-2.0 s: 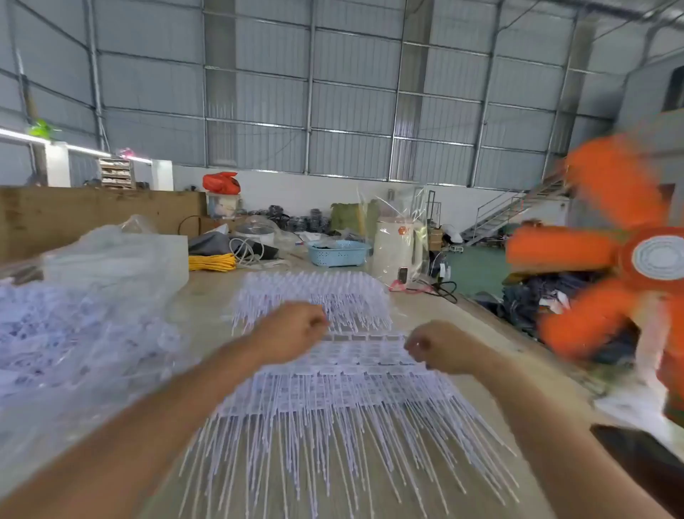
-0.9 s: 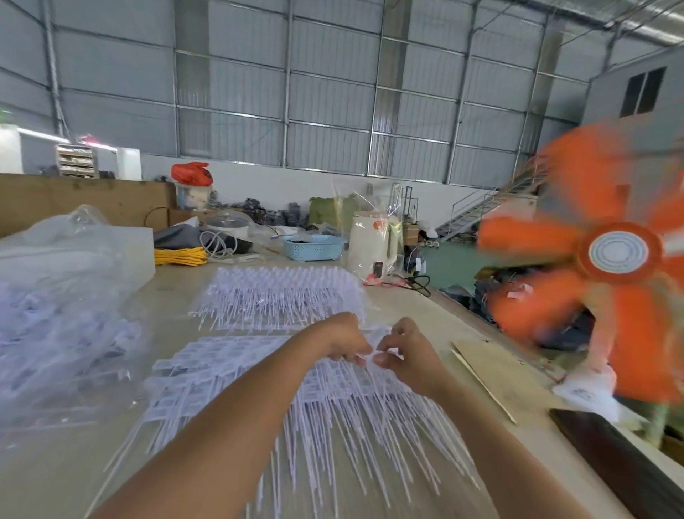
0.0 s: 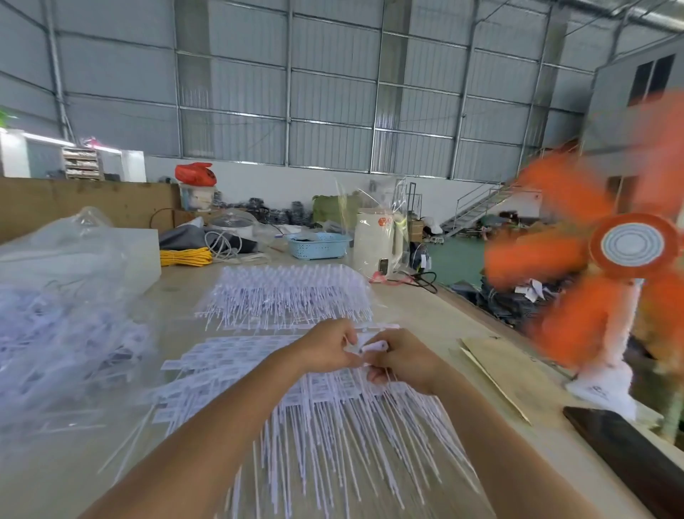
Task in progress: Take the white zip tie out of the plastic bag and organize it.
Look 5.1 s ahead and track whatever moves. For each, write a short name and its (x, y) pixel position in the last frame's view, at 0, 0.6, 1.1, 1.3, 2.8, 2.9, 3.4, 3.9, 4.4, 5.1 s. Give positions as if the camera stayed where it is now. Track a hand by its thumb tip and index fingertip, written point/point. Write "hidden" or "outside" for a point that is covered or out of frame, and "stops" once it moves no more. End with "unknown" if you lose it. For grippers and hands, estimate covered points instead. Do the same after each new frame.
strip of white zip ties: (251, 369) (234, 366) (224, 372) (224, 371) (228, 361) (229, 360) (223, 360) (223, 360) (223, 360) (245, 366)
small bunch of white zip ties: (374, 348) (436, 314) (350, 344) (348, 339) (337, 348) (337, 347) (374, 310) (149, 188) hidden hidden
left hand: (365, 360)/(354, 352) (342, 350)/(331, 362) (343, 356)/(338, 340) (339, 349)/(325, 366) (317, 348)/(298, 361) (313, 350)/(298, 359) (370, 344)/(367, 352) (178, 224)/(201, 237) (16, 358)/(30, 347) (220, 370)/(215, 364)
right hand: (364, 356)/(365, 354) (422, 316)/(421, 314) (342, 352)/(346, 343) (342, 345)/(341, 337) (330, 356)/(325, 354) (341, 350)/(331, 346) (360, 306)/(361, 305) (354, 320)/(358, 300) (335, 353)/(337, 334) (296, 379)/(301, 365)

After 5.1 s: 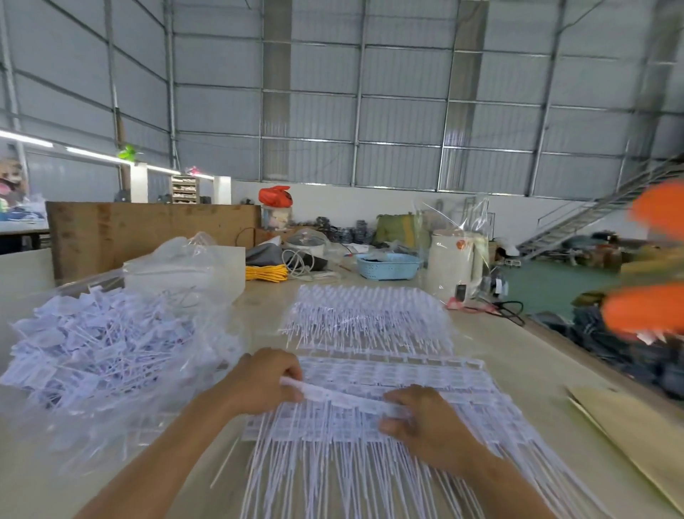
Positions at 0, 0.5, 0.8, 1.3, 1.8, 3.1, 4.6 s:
strip of white zip ties: (345, 399) (423, 374) (461, 375) (446, 388) (517, 338) (432, 387) (405, 377)
small bunch of white zip ties: hidden hidden hidden (355, 376) (336, 385) (347, 369) (347, 352)
left hand: (304, 392)/(300, 385) (369, 370)/(367, 372) (380, 379)/(381, 384) (374, 362)/(375, 388) (356, 375)/(354, 387) (369, 366)/(364, 371) (366, 358)/(365, 361)
right hand: (379, 412)/(383, 397) (488, 365)/(482, 365) (392, 380)/(389, 367) (374, 385)/(377, 395) (415, 316)/(428, 328) (372, 370)/(375, 371) (372, 367)/(389, 384)

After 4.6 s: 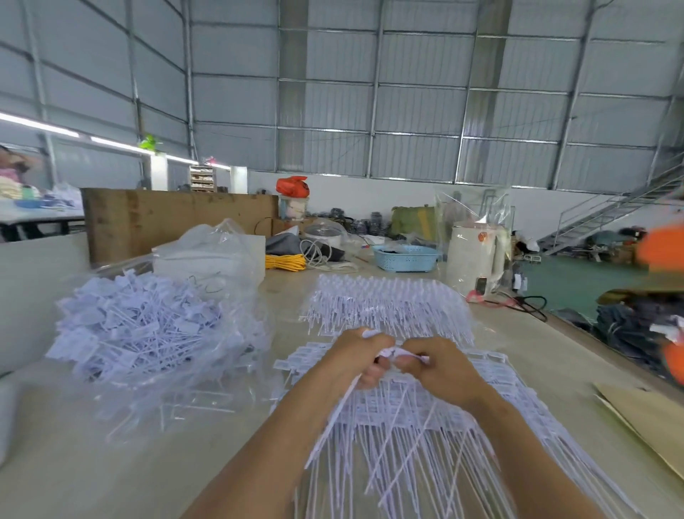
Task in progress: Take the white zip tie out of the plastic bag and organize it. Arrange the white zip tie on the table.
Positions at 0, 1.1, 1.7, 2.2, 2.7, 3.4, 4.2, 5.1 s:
strip of white zip ties: (438, 362) (457, 377) (427, 363) (429, 374) (435, 340) (413, 363) hidden hidden
small bunch of white zip ties: hidden hidden hidden (380, 356) (386, 355) (380, 355) (405, 344) (142, 210)
left hand: (389, 345)/(389, 348) (224, 276)/(188, 249) (409, 354)/(401, 364) (402, 350)/(393, 369) (387, 333)/(397, 348) (399, 346)/(397, 364) (418, 329)/(405, 332) (138, 245)/(152, 250)
right hand: (395, 354)/(412, 371) (412, 364)/(427, 389) (387, 383)/(405, 333) (399, 366)/(409, 384) (415, 344)/(415, 351) (403, 357)/(410, 373) (402, 347)/(395, 345) (420, 343)/(414, 345)

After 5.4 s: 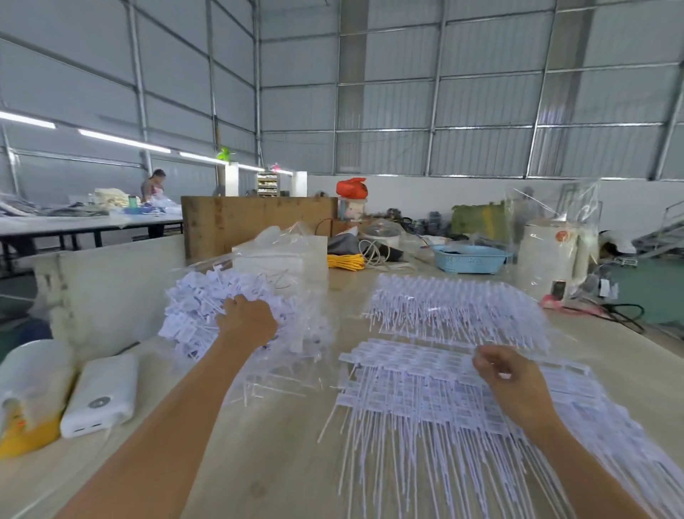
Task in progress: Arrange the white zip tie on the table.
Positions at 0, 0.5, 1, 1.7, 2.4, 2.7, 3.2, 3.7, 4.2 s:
strip of white zip ties: (454, 375) (453, 379) (494, 346) (545, 410) (595, 403) (585, 401) (588, 434) (587, 382) (578, 407)
small bunch of white zip ties: hidden hidden hidden (401, 339) (393, 334) (422, 339) (422, 349) (425, 376) (270, 239)
left hand: (258, 318)/(252, 313) (393, 368)/(385, 353) (421, 348)/(400, 341) (411, 339)/(417, 349) (415, 326)/(411, 337) (410, 302)/(441, 337) (444, 340)/(442, 362) (451, 365)/(442, 381) (283, 255)/(283, 252)
right hand: (474, 360)/(473, 354) (468, 386)/(471, 370) (523, 337)/(524, 339) (416, 349)/(421, 365) (449, 325)/(456, 343) (428, 320)/(433, 332) (440, 359)/(446, 380) (445, 357)/(454, 369) (477, 345)/(482, 368)

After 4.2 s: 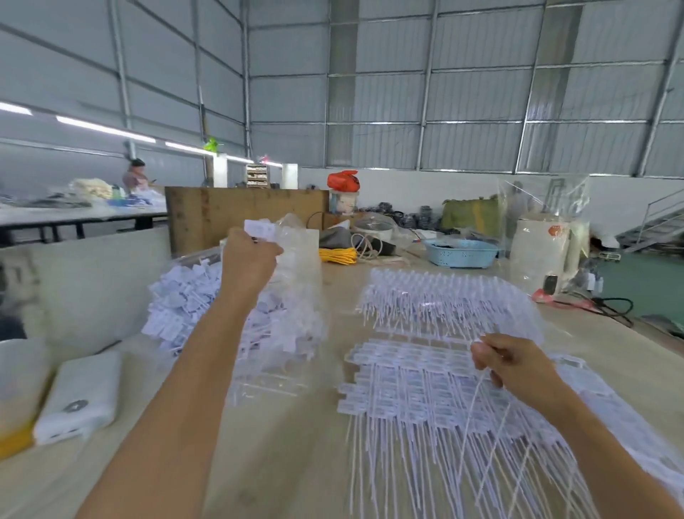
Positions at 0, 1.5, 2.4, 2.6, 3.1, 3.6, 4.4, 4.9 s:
strip of white zip ties: (577, 405) (510, 359) (585, 379) (576, 388) (554, 394) (564, 395) (577, 400) (559, 390)
small bunch of white zip ties: hidden hidden (426, 365) (429, 375) (441, 348) (438, 351) (245, 196) hidden
left hand: (273, 248)/(272, 246) (413, 332)/(415, 337) (440, 355)/(430, 367) (441, 367)/(439, 378) (435, 313)/(475, 356) (455, 344)/(461, 363) (247, 183)/(265, 213) (270, 303)/(263, 276)
right hand: (474, 341)/(479, 365) (609, 391)/(598, 367) (444, 356)/(441, 364) (441, 375)/(453, 393) (440, 344)/(440, 350) (459, 364)/(471, 382) (478, 359)/(496, 375) (466, 354)/(482, 372)

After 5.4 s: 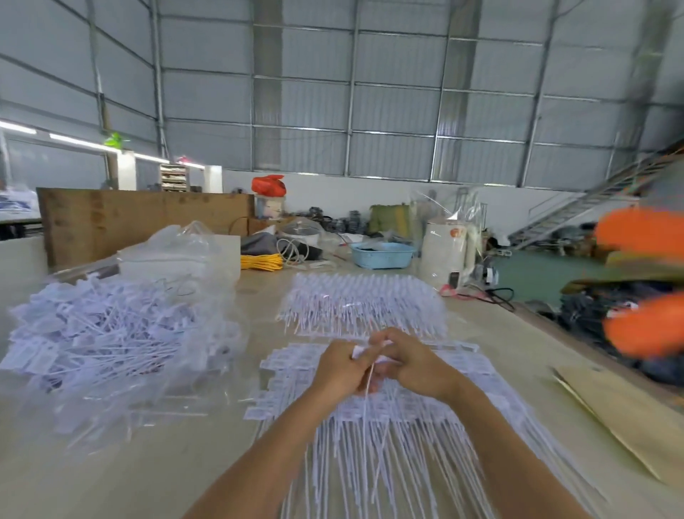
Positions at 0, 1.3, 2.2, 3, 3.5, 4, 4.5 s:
strip of white zip ties: (433, 369) (437, 382) (443, 371) (390, 360) (426, 386) (457, 347) (388, 370)
small bunch of white zip ties: (359, 353) (355, 354) (155, 245) hidden hidden hidden hidden
small bunch of white zip ties: hidden hidden hidden hidden (357, 354) (332, 364) (339, 353)
left hand: (384, 341)/(378, 369) (370, 333)/(383, 358) (158, 216)/(177, 238) (367, 313)/(353, 340) (372, 348)/(368, 376) (344, 342)/(345, 368) (354, 337)/(364, 358)
right hand: (378, 368)/(372, 349) (361, 370)/(370, 347) (392, 350)/(399, 356) (373, 362)/(361, 345) (370, 365)/(385, 382) (416, 321)/(420, 339) (369, 354)/(363, 334)

